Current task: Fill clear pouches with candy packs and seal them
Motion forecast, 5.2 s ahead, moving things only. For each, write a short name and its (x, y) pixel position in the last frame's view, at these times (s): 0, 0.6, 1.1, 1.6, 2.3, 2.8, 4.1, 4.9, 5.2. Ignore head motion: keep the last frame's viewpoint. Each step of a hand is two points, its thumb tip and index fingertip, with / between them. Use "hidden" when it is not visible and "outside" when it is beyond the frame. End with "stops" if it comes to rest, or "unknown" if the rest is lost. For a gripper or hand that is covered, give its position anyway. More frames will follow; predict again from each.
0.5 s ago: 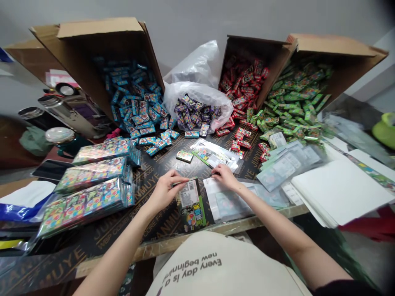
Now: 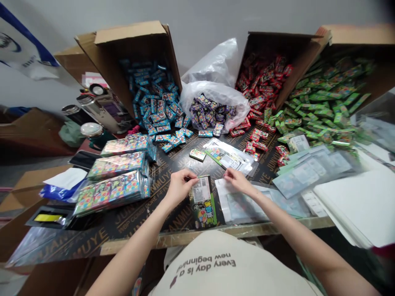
clear pouch with printed card: (203, 201) (204, 203) (190, 205) (193, 189) (198, 205) (197, 207) (196, 208) (125, 218) (127, 218)
clear pouch with printed card: (223, 156) (223, 156) (223, 156) (223, 156) (223, 156) (223, 156) (223, 156) (221, 155) (216, 136)
left hand: (197, 180)/(197, 180) (202, 181)/(198, 182) (186, 197)/(190, 181) (199, 192)/(203, 175) (196, 182)/(196, 179) (196, 184)/(196, 182) (192, 204)/(195, 194) (176, 200)/(176, 194) (195, 162)/(195, 150)
right hand: (225, 176)/(225, 178) (201, 178)/(203, 178) (219, 180)/(220, 178) (219, 182)/(218, 183) (207, 176)/(208, 166) (204, 178)/(206, 168) (198, 173)/(198, 169) (223, 157)/(226, 144) (225, 142)/(226, 142)

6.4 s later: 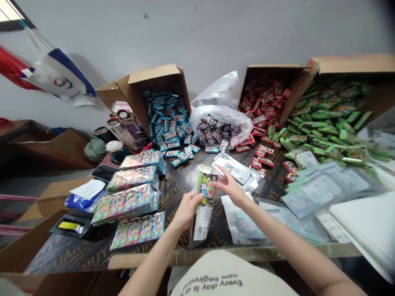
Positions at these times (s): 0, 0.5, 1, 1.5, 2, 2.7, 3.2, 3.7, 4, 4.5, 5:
clear pouch with printed card: (204, 204) (208, 204) (213, 214) (213, 217) (211, 217) (201, 212) (195, 205) (190, 187) (192, 184) (192, 184) (195, 193)
blue candy pack: (212, 150) (212, 150) (212, 150) (212, 150) (212, 150) (212, 150) (207, 150) (209, 157) (214, 177) hidden hidden
left hand: (205, 194)/(207, 198) (204, 201)/(202, 206) (204, 187)/(207, 189) (208, 193)/(207, 191) (204, 198)/(208, 194) (187, 196)/(187, 196) (187, 210)/(188, 192) (201, 197)/(200, 177) (206, 191)/(203, 172) (207, 192)/(203, 173) (210, 204)/(204, 180)
right hand: (212, 184)/(213, 169) (213, 214)/(209, 203) (220, 186)/(218, 188) (218, 190)/(216, 189) (218, 198)/(215, 190) (205, 174)/(207, 164) (205, 157)/(205, 145) (210, 167)/(208, 149) (218, 184)/(208, 167) (212, 190)/(209, 166) (218, 144)/(219, 130)

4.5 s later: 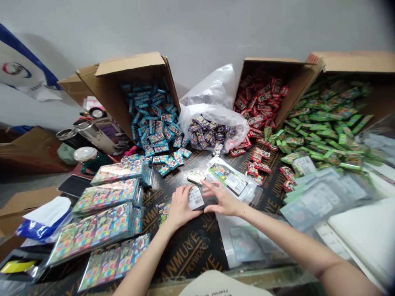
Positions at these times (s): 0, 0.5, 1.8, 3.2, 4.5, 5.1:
clear pouch with printed card: (181, 205) (186, 214) (186, 211) (181, 214) (183, 217) (179, 213)
purple candy pack: (218, 149) (216, 147) (207, 202) hidden hidden hidden
green candy pack: (196, 178) (196, 178) (196, 178) (196, 178) (199, 178) (206, 187)
left hand: (200, 211)/(195, 188) (204, 225)/(197, 195) (199, 222)/(191, 190) (194, 224)/(191, 192) (199, 230)/(196, 198) (196, 219)/(193, 194)
right hand: (206, 210)/(202, 181) (212, 151)/(213, 134) (211, 224)/(206, 189) (211, 216)/(202, 190) (198, 177)/(196, 170) (208, 200)/(199, 175)

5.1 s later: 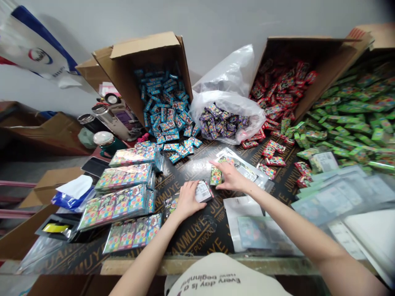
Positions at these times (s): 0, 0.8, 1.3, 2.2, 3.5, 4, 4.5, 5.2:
clear pouch with printed card: (188, 198) (197, 191) (213, 224) (217, 234) (220, 233) (219, 236) (216, 231) (204, 214)
left hand: (204, 205)/(202, 182) (209, 197)/(198, 173) (198, 193)/(205, 196) (214, 200)/(212, 196) (215, 203)/(217, 203) (213, 205)/(213, 205) (210, 203)/(213, 198) (217, 222)/(223, 203)
right hand: (217, 188)/(210, 163) (215, 193)/(218, 168) (216, 188)/(216, 190) (227, 199)/(224, 198) (242, 204)/(240, 207) (216, 204)/(221, 203) (229, 193)/(228, 185) (243, 200)/(243, 200)

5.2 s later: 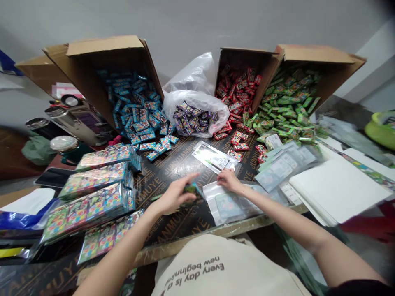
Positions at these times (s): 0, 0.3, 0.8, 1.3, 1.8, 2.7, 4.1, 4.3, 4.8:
clear pouch with printed card: (182, 194) (191, 208) (191, 211) (189, 212) (187, 213) (110, 238) (104, 241) stops
clear pouch with printed card: (214, 157) (214, 157) (214, 157) (214, 157) (214, 157) (211, 154) (183, 206) (179, 203) (182, 196)
left hand: (194, 198)/(198, 182) (185, 185)/(186, 183) (187, 186)/(186, 184) (186, 190)/(189, 186) (187, 190)/(182, 190) (142, 239)/(140, 225) (188, 200)/(194, 187) (182, 190)/(187, 189) (175, 188)/(177, 197)
right hand: (218, 182)/(218, 182) (221, 183)/(219, 186) (195, 179)/(196, 169) (194, 176)/(195, 174) (185, 186)/(190, 184) (219, 151)/(221, 149) (196, 198)/(188, 184) (190, 181)/(189, 162) (188, 203)/(185, 195)

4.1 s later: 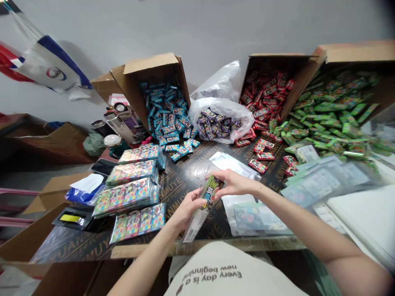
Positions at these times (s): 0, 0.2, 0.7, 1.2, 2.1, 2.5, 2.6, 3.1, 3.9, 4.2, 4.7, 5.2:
clear pouch with printed card: (139, 223) (139, 223) (139, 223) (131, 223) (122, 227) stops
clear pouch with printed card: (204, 206) (201, 202) (202, 197) (206, 195) (211, 203) (212, 214) (213, 214) (214, 215) (215, 214) (214, 215) (195, 196) (184, 188)
left hand: (208, 201)/(214, 190) (202, 191)/(207, 191) (196, 189)/(196, 197) (179, 209)/(180, 214) (198, 183)/(202, 183) (206, 192)/(207, 191) (208, 191)/(207, 191) (209, 192)/(209, 192) (208, 202)/(210, 198) (207, 196)/(207, 199) (177, 188)/(176, 189) (191, 186)/(189, 183)
right hand: (216, 200)/(209, 186) (211, 183)/(210, 165) (207, 204)/(204, 196) (211, 191)/(210, 186) (220, 176)/(215, 180) (219, 190)/(216, 188) (219, 190)/(216, 188) (218, 189)/(217, 190) (225, 203)/(221, 191) (222, 203)/(219, 187) (204, 198)/(205, 180) (181, 153)/(183, 145)

